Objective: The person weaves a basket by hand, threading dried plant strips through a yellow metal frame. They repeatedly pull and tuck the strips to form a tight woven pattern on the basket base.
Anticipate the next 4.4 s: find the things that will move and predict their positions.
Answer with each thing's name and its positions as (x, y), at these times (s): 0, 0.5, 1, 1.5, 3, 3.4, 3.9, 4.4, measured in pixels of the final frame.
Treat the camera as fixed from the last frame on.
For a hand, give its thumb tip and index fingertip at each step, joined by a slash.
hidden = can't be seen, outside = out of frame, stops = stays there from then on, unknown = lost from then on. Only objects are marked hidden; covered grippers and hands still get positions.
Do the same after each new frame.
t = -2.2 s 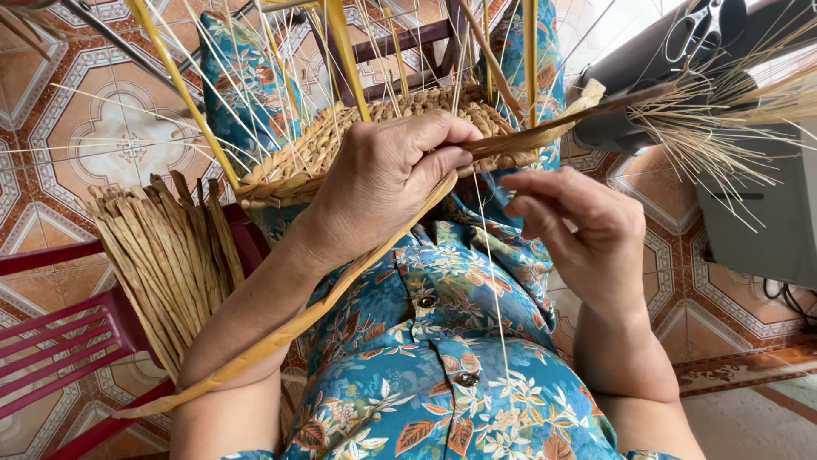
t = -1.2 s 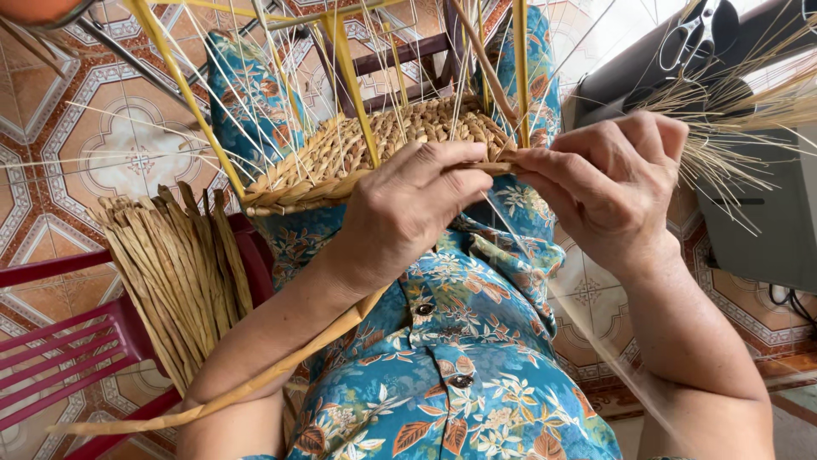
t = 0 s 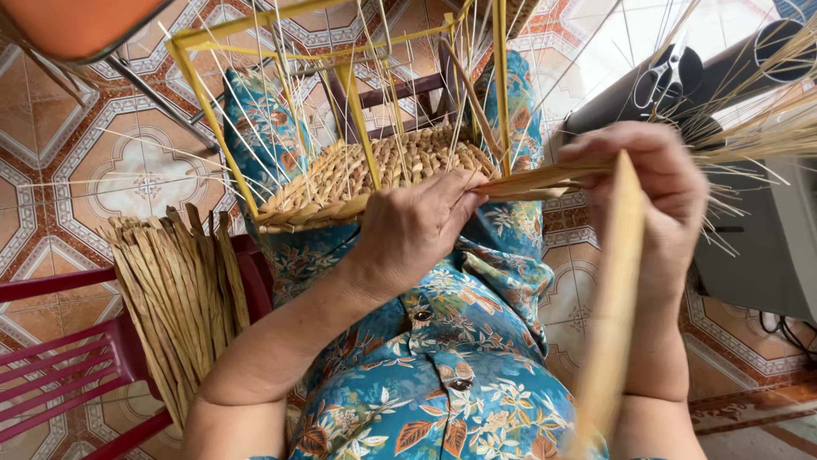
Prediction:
woven basket with yellow metal frame: (377, 134) (373, 130) (373, 136) (373, 130) (367, 144) (369, 146) (363, 138) (362, 142)
dried plant strip: (619, 256) (460, 259) (441, 18) (583, 183) (544, 197) (552, 204) (612, 206) (527, 287)
dried plant strip: (536, 193) (526, 204) (517, 215) (531, 228) (499, 216) (603, 157) (529, 89) (523, 77)
left hand: (480, 200)/(481, 185) (470, 196)/(466, 179) (481, 178)/(472, 172) (487, 203)/(502, 173) (476, 180)/(464, 150) (502, 207)/(497, 190) (486, 188)/(467, 191) (492, 180)/(476, 180)
right hand: (586, 188)/(590, 166) (492, 186)/(484, 171) (534, 176)/(532, 138) (557, 212)/(557, 184) (526, 244)/(514, 214) (571, 179)/(578, 180) (489, 147)/(506, 135) (509, 172)/(507, 129)

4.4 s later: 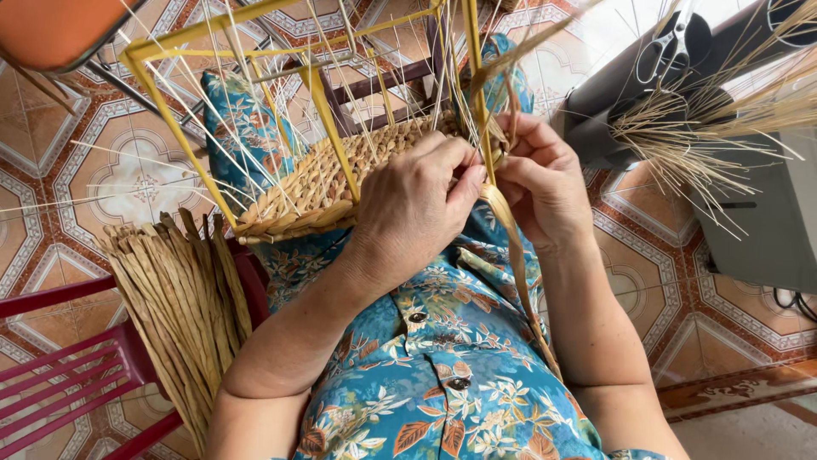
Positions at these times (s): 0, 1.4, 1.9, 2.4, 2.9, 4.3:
woven basket with yellow metal frame: (351, 138) (366, 135) (363, 136) (368, 134) (368, 138) (326, 120)
dried plant strip: (521, 275) (514, 256) (514, 256) (514, 256) (514, 256) (528, 143)
dried plant strip: (511, 61) (644, 154) (637, 158) (632, 149) (628, 157) (502, 74)
left hand: (482, 171)/(466, 171) (437, 173)/(431, 156) (415, 174)/(403, 179) (431, 176)/(416, 152) (402, 187)/(391, 195) (461, 121)/(447, 113)
right hand: (501, 159)/(497, 116) (640, 129)/(620, 134) (635, 133)/(617, 130) (631, 122)/(611, 127) (621, 131)/(602, 135) (510, 189)/(502, 174)

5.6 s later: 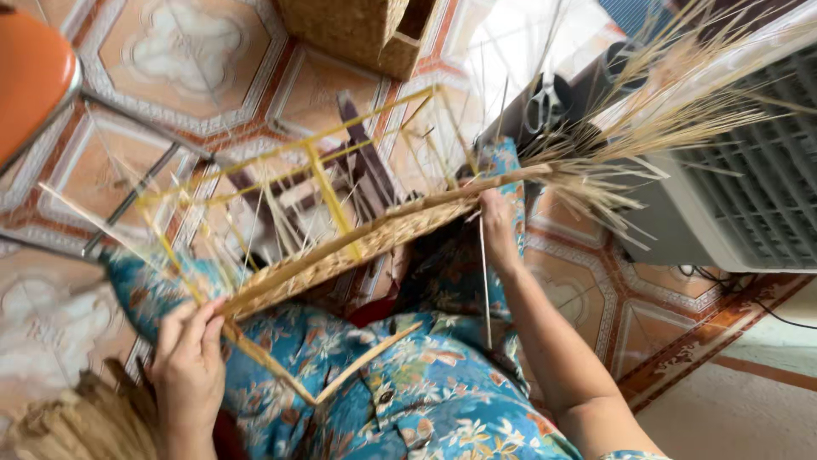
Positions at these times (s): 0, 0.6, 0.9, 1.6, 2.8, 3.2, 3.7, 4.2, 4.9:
dried plant strip: (306, 394) (324, 381) (321, 383) (326, 366) (320, 241) (348, 285) (340, 294) (328, 255) (278, 287)
dried plant strip: (396, 215) (304, 190) (227, 226) (388, 241) (421, 277) (411, 299) (403, 294) (442, 305) (436, 306)
left hand: (219, 317)/(217, 300) (226, 303)/(228, 297) (219, 305)/(221, 300) (255, 296)/(255, 289) (272, 283)/(275, 278) (254, 298)/(253, 296) (255, 297)/(247, 292) (268, 276)/(276, 276) (246, 283)/(241, 274)
right hand: (479, 177)/(454, 173) (360, 315)/(346, 309) (269, 296)/(258, 281) (292, 292)/(279, 266) (277, 266)/(264, 247) (303, 267)/(308, 281) (252, 282)/(254, 277) (276, 269)/(269, 277) (303, 288)/(296, 285)

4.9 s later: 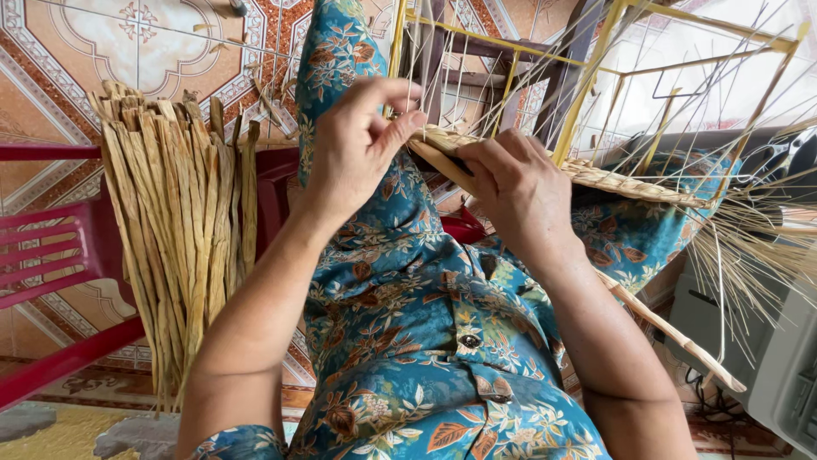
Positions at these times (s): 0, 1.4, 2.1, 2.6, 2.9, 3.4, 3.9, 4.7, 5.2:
dried plant strip: (453, 143) (455, 183) (470, 212) (465, 196) (467, 191) (453, 177) (626, 208) (498, 227) (511, 216)
dried plant strip: (606, 284) (582, 118) (632, 168) (637, 242) (637, 224) (637, 197) (651, 202) (433, 205) (559, 276)
left hand: (419, 112)/(418, 98) (439, 128)/(432, 126) (453, 129)/(451, 131) (462, 140)/(465, 142) (438, 115)/(439, 108) (453, 125)/(451, 112) (476, 150)/(475, 134) (463, 127)/(461, 124) (472, 143)/(482, 115)
right hand: (471, 162)/(467, 154) (482, 183)/(475, 154) (512, 166)/(490, 158) (520, 184)/(529, 175) (546, 197)/(549, 192) (448, 201)/(468, 178) (503, 141)/(511, 150) (499, 166)/(486, 141) (491, 153)/(506, 150)

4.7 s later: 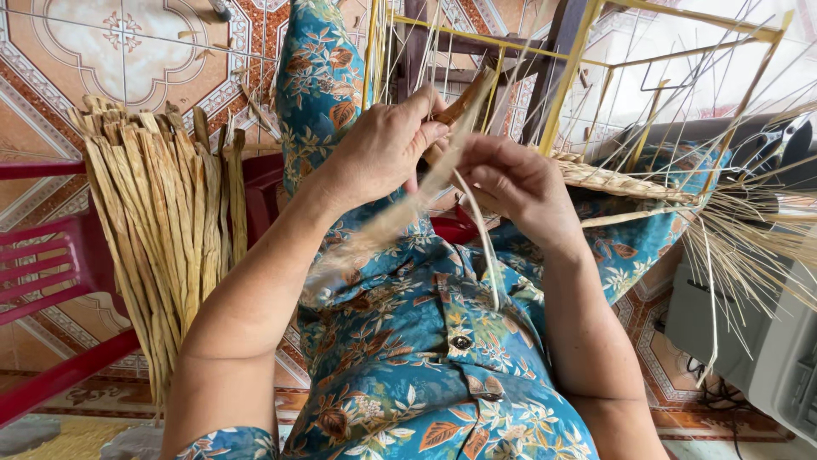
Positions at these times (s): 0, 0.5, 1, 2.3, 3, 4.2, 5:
woven basket with yellow metal frame: (549, 112) (549, 114) (547, 112) (547, 111) (543, 115) (542, 110) (532, 120)
dried plant strip: (480, 224) (492, 212) (485, 183) (500, 186) (498, 197) (481, 163) (453, 236)
dried plant strip: (415, 204) (543, 269) (530, 223) (549, 123) (641, 215) (636, 182) (620, 182)
left hand: (441, 125)/(439, 122) (450, 141)/(459, 113) (455, 138)/(458, 133) (469, 140)/(471, 138) (480, 146)/(479, 140) (473, 156)/(482, 154) (476, 143)/(481, 147)
right hand: (477, 163)/(463, 139) (470, 149)/(485, 147) (503, 174)/(506, 164) (506, 152)/(518, 121) (494, 204)/(503, 184) (484, 158)/(504, 163) (461, 192)/(435, 201)

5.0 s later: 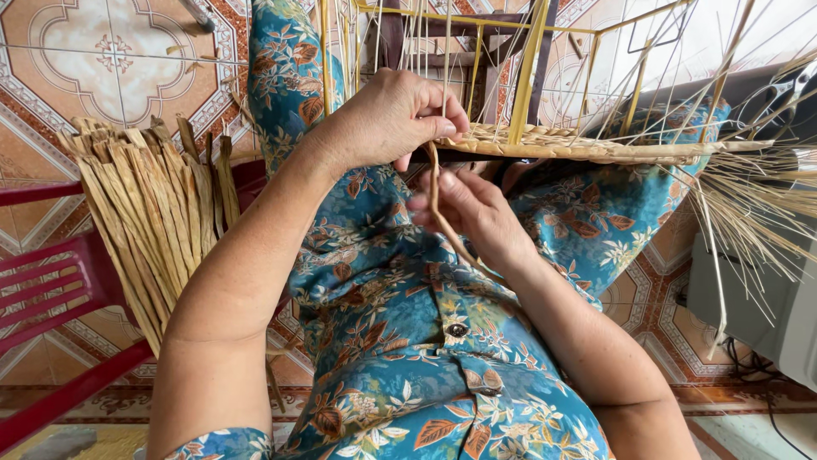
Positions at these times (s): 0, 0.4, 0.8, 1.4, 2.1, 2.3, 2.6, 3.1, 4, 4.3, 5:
woven basket with yellow metal frame: (517, 96) (523, 95) (523, 97) (521, 94) (514, 99) (506, 98) (506, 98) (506, 98) (506, 98) (506, 113) (503, 112)
dried plant strip: (444, 224) (445, 155) (513, 127) (544, 106) (498, 172) (510, 185) (494, 238) (512, 214) (512, 214) (508, 232) (502, 214)
dried plant strip: (613, 151) (618, 153) (628, 156) (623, 181) (580, 165) stops
long dried plant strip: hidden hidden hidden hidden hidden hidden hidden hidden (444, 215) (514, 224) (674, 245)
left hand: (456, 125)/(462, 129) (448, 129)/(458, 135) (468, 134)/(461, 130) (459, 128)/(458, 128) (447, 119)/(455, 99) (245, 123)/(250, 106) (165, 173)/(164, 175) (182, 195)/(164, 195) (424, 229)/(417, 217) (449, 181)/(448, 153) (449, 165)/(444, 158)
right hand: (447, 178)/(423, 189) (451, 165)/(448, 152) (500, 131)/(505, 120) (492, 139)/(483, 136) (523, 160)/(534, 152) (525, 201)/(532, 181) (508, 270)/(510, 253) (551, 232)/(545, 209) (481, 236)/(470, 200) unknown

